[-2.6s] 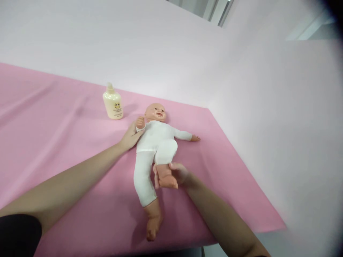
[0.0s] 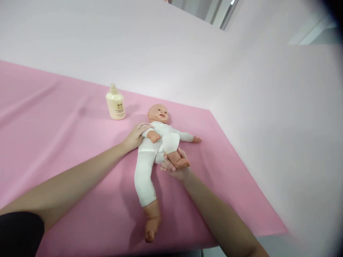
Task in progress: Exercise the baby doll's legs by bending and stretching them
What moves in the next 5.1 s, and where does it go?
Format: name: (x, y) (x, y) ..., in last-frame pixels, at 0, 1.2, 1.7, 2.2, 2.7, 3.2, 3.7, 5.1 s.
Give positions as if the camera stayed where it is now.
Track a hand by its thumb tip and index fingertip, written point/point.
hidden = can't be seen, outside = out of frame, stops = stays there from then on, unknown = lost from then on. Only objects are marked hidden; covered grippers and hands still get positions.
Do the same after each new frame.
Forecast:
left hand: (144, 134)/(153, 128) (146, 130)/(148, 125) (145, 133)/(152, 127) (140, 125)/(139, 120) (145, 128)/(144, 122) (146, 136)/(153, 129) (148, 133)/(151, 126) (147, 133)/(151, 126)
right hand: (175, 143)/(166, 158) (179, 169)/(162, 181) (176, 145)/(166, 159) (168, 183)/(154, 187) (175, 175)/(158, 183) (174, 147)/(161, 161) (173, 161)/(157, 170) (165, 173)/(151, 180)

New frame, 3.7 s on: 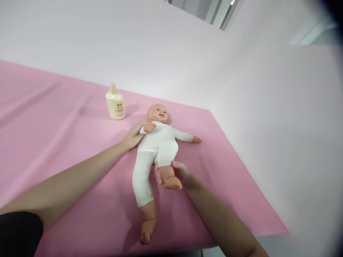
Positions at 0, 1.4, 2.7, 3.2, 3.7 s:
right hand: (172, 161)/(156, 170) (164, 173)/(150, 180) (164, 178)/(142, 182) stops

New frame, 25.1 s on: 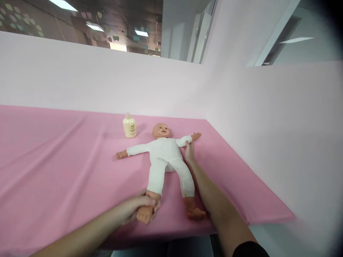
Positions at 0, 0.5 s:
left hand: (155, 201)/(152, 206) (162, 153)/(164, 158)
right hand: (187, 140)/(189, 135) (171, 149)/(172, 143)

